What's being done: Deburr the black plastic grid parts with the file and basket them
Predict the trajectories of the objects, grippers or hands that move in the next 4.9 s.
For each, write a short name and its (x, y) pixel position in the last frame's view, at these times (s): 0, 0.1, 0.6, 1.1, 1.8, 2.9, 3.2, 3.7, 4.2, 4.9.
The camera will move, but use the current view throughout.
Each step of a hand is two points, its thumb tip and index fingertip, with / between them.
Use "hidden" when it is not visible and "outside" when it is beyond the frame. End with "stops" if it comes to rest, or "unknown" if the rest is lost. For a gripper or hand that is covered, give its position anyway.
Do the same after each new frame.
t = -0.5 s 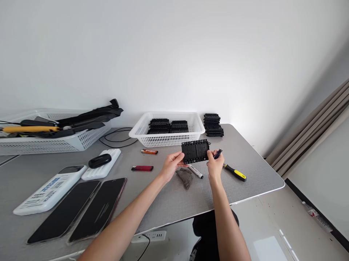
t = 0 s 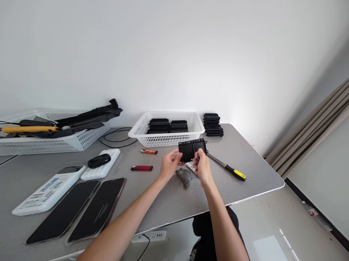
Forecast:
black plastic grid part: (192, 149) (194, 150) (197, 153) (198, 154) (196, 152) (196, 152) (198, 153) (191, 148) (191, 150) (192, 154)
blue lighter: (197, 161) (191, 166) (190, 168) (191, 168) (199, 163) (202, 162) (193, 166) (206, 155) stops
right hand: (199, 150)/(197, 159) (192, 153)/(189, 163) (189, 158)/(188, 166) (190, 159)/(188, 166) (199, 156)/(197, 162) (202, 154)/(201, 161) (192, 158)/(191, 165) (195, 154)/(203, 158) (196, 155)/(203, 156) (201, 158)/(205, 157)

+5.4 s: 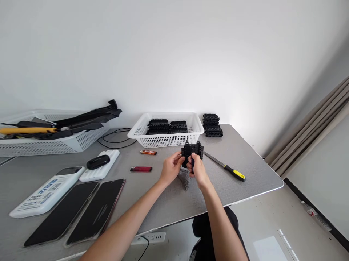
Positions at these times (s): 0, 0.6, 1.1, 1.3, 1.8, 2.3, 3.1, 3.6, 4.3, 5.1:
black plastic grid part: (192, 152) (195, 153) (194, 154) (194, 154) (190, 153) (182, 147) (192, 148) (191, 145) (195, 148) (193, 146)
blue lighter: (202, 158) (194, 165) (198, 164) (200, 163) (196, 164) (199, 164) (211, 154) (203, 159) (191, 168) (195, 165)
left hand: (186, 157)/(186, 153) (188, 160)/(190, 154) (187, 159)/(189, 154) (187, 159)/(188, 154) (185, 156)/(185, 152) (179, 152)/(177, 146) (184, 154)/(184, 148) (183, 154)/(180, 148) (187, 157)/(183, 152) (185, 156)/(182, 150)

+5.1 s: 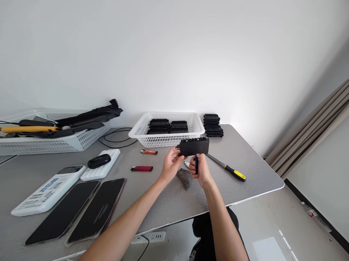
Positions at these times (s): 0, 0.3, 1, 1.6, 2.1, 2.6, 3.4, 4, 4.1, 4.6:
black plastic grid part: (194, 146) (194, 146) (193, 147) (183, 142) (184, 145) (191, 154) stops
blue lighter: (196, 165) (203, 164) (202, 163) (203, 166) stops
metal file with yellow and black handle: (227, 167) (227, 167) (227, 167) (227, 167) (227, 167) (227, 167) (224, 165) (215, 153) (210, 156) (198, 160)
left hand: (185, 155)/(182, 150) (185, 156)/(182, 150) (184, 155)/(181, 150) (177, 152)/(173, 148) (178, 153)/(173, 149) (179, 153)/(179, 148) (182, 154)/(178, 151) (182, 155)/(177, 152) (182, 155)/(177, 153) (184, 157)/(181, 151)
right hand: (196, 155)/(195, 164) (202, 155)/(202, 162) (202, 153)/(200, 160) (200, 163)/(202, 163) (201, 155)/(199, 156) (201, 157)/(201, 155) (225, 168)/(225, 165) (215, 152)/(215, 162) (210, 154)/(212, 163) (196, 157)/(204, 163)

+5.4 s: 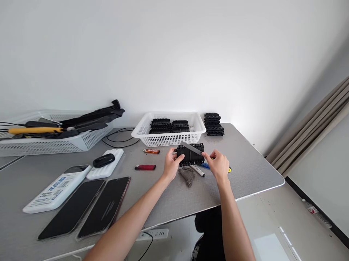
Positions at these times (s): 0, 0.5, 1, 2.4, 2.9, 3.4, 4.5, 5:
metal file with yellow and black handle: (206, 156) (209, 155) (214, 154) (206, 156) (200, 158) (199, 158) (216, 149) (214, 149)
right hand: (204, 152)/(212, 160) (206, 152)/(214, 160) (211, 151)/(218, 160) (205, 152)/(213, 161) (199, 155)/(207, 162) (198, 155)/(206, 162) (207, 151)/(212, 154) (205, 153)/(209, 155)

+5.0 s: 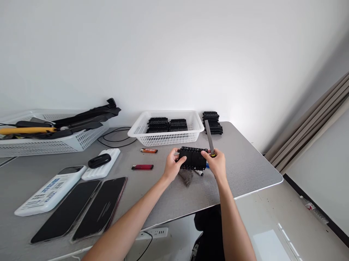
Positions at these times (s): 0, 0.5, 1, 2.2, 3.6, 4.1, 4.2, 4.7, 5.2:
black plastic grid part: (193, 159) (188, 161) (190, 155) (185, 155) (182, 155) stops
metal file with yellow and black handle: (212, 149) (210, 154) (213, 154) (188, 160) (194, 155) (197, 154) (196, 153) (188, 160) (198, 154)
left hand: (188, 156)/(182, 153) (186, 152)/(182, 154) (181, 150)/(181, 151) (186, 154)/(180, 150) (184, 153)/(177, 148) (183, 152)/(177, 147) (183, 152)/(177, 147) (184, 153)/(178, 149) (183, 152)/(176, 147)
right hand: (203, 152)/(207, 154) (200, 154)/(203, 158) (204, 151)/(205, 154) (188, 157)/(190, 172) (195, 156)/(193, 166) (197, 154)/(198, 167) (196, 154)/(197, 168) (187, 157)/(191, 172) (197, 155)/(196, 165)

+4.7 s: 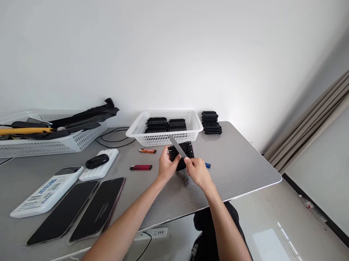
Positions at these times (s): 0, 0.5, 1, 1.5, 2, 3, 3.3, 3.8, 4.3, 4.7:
metal file with yellow and black handle: (187, 160) (196, 154) (202, 157) (201, 158) (205, 154) (206, 155) (206, 148) (196, 160) stops
left hand: (183, 153)/(177, 149) (181, 152)/(174, 147) (181, 152)/(172, 143) (179, 152)/(171, 145) (185, 154)/(177, 147) (186, 154)/(180, 150) stops
right hand: (186, 157)/(190, 172) (196, 154)/(195, 165) (197, 153)/(197, 164) (192, 160)/(193, 162) (199, 155)/(199, 157) (200, 152)/(201, 153) (208, 148)/(204, 152) (191, 156)/(200, 164) (194, 155)/(203, 163) (191, 156)/(201, 164)

